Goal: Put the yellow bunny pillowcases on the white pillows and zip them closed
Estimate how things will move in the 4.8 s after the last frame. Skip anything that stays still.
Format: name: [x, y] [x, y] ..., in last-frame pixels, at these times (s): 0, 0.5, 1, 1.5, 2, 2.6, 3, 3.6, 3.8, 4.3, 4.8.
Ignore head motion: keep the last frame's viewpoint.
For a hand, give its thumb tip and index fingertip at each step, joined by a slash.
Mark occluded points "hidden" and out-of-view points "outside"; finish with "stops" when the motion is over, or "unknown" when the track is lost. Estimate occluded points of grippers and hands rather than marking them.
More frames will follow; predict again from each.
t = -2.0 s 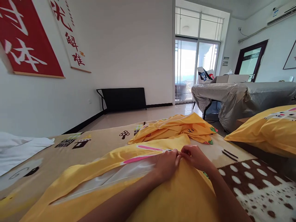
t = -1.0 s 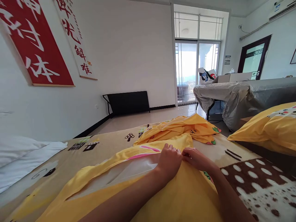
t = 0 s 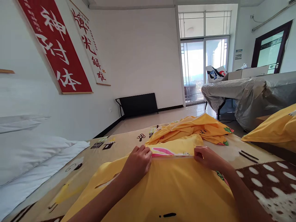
pillow in yellow bunny pillowcase: [162, 186] [157, 197] [156, 200] [156, 204] [153, 200] [154, 203] [154, 202] [152, 206] [150, 208] [153, 214] [153, 210]
left hand: [149, 156]/[150, 160] [146, 165]/[149, 166] [149, 164]/[149, 167] [148, 162]/[146, 166] [130, 167]/[129, 172] [135, 174]/[137, 177] [128, 172]/[130, 176] [104, 177]/[100, 181] [96, 182]/[93, 186] [91, 195]/[87, 200] [91, 194]/[92, 190]
right hand: [197, 156]/[198, 159] [153, 160]/[152, 164] [155, 157]/[155, 160] [155, 163]/[154, 164] [156, 163]/[154, 165] [152, 170]/[139, 165] [149, 172]/[142, 169] [154, 165]/[152, 170] [154, 166]/[152, 171] [154, 169]/[152, 173] [153, 169]/[151, 173]

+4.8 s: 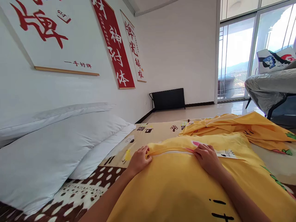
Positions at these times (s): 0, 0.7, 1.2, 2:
left hand: [150, 156]/[150, 154] [152, 157]/[152, 161] [150, 157]/[149, 161] [173, 151]/[174, 144]
right hand: [196, 151]/[193, 155] [236, 158]/[237, 161] [234, 159]/[231, 159] [207, 151]/[206, 143]

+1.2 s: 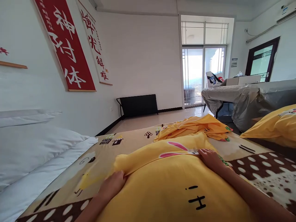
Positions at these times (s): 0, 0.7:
left hand: [122, 174]/[121, 181] [151, 159]/[151, 152]
right hand: [201, 153]/[199, 154] [182, 151]/[180, 145]

